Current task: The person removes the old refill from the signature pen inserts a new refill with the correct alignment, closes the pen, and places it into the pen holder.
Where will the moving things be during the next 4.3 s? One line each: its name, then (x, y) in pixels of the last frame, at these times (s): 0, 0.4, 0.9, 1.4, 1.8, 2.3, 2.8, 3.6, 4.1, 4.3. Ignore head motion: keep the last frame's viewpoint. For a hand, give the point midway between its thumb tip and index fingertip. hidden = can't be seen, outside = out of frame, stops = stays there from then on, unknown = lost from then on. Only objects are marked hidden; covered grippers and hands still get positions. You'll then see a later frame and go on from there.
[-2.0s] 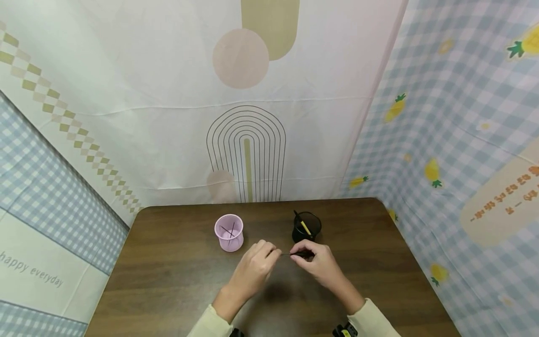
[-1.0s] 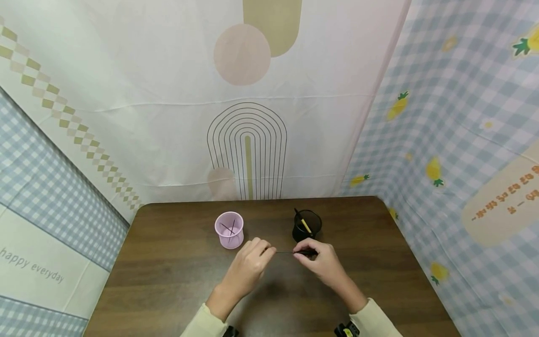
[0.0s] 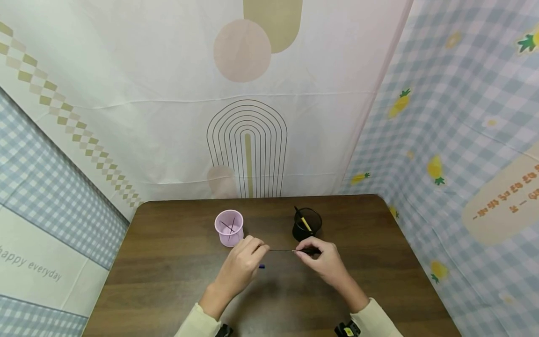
thin pen refill: (277, 250) (275, 249) (271, 254) (273, 267) (276, 275) (273, 281) stops
left hand: (267, 248) (265, 247) (263, 252) (268, 265) (269, 274) (270, 281) (269, 283) (269, 282) (255, 262) (246, 248)

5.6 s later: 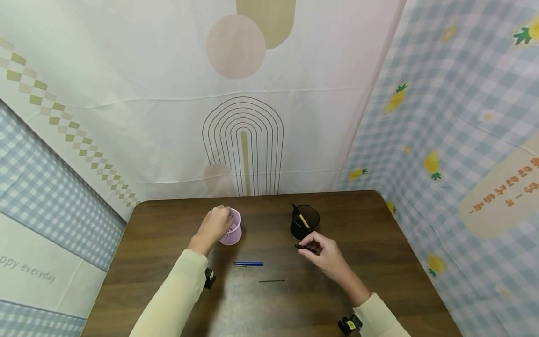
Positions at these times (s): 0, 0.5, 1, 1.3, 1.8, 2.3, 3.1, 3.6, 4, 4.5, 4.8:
thin pen refill: hidden hidden hidden hidden hidden hidden (231, 217) (230, 211) (233, 209) (243, 218) (248, 222)
left hand: (232, 218) (234, 219) (234, 219) (234, 218) (235, 219) (234, 219) (231, 218) (233, 210) (237, 210) (248, 217) (253, 222)

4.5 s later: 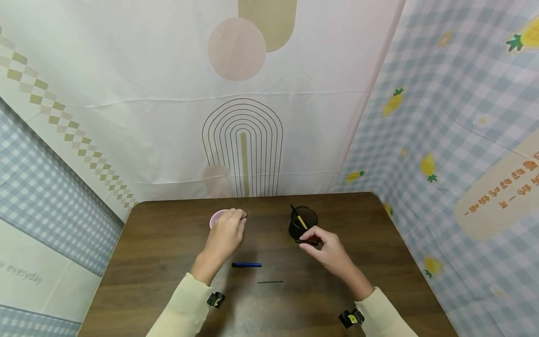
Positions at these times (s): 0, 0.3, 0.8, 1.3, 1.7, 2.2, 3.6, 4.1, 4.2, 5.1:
thin pen refill: (242, 218) (247, 222) (257, 232) (266, 238) (272, 241) (275, 242) (279, 247) stops
left hand: (247, 218) (252, 222) (263, 232) (272, 239) (280, 241) (282, 242) (286, 246) (278, 243) (274, 243) (267, 246)

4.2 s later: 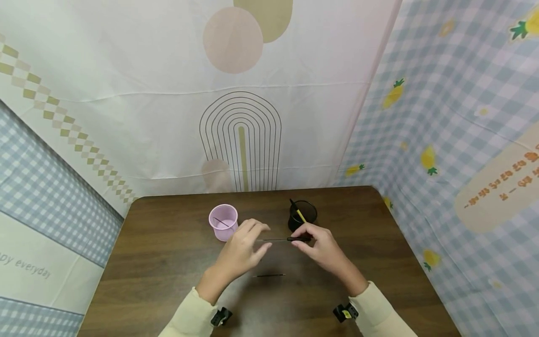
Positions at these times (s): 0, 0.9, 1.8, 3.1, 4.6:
thin pen refill: (276, 240) (277, 239) (280, 239) (283, 240) (288, 240)
left hand: (273, 238) (265, 241) (271, 240) (275, 239) (253, 253)

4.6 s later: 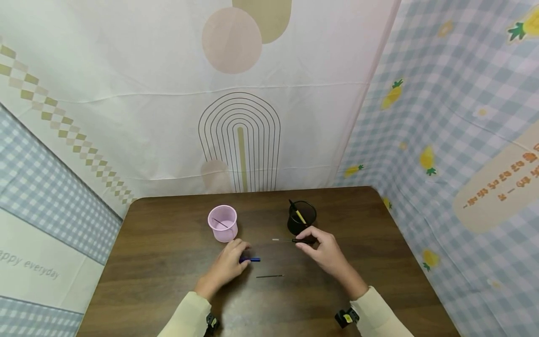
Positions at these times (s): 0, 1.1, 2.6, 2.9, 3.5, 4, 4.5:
blue pen barrel: (250, 259) (249, 260) (249, 242) (252, 239) (255, 239) (260, 241) (265, 243)
left hand: (252, 254) (251, 259) (253, 242) (255, 239) (258, 239) (263, 240) (267, 242)

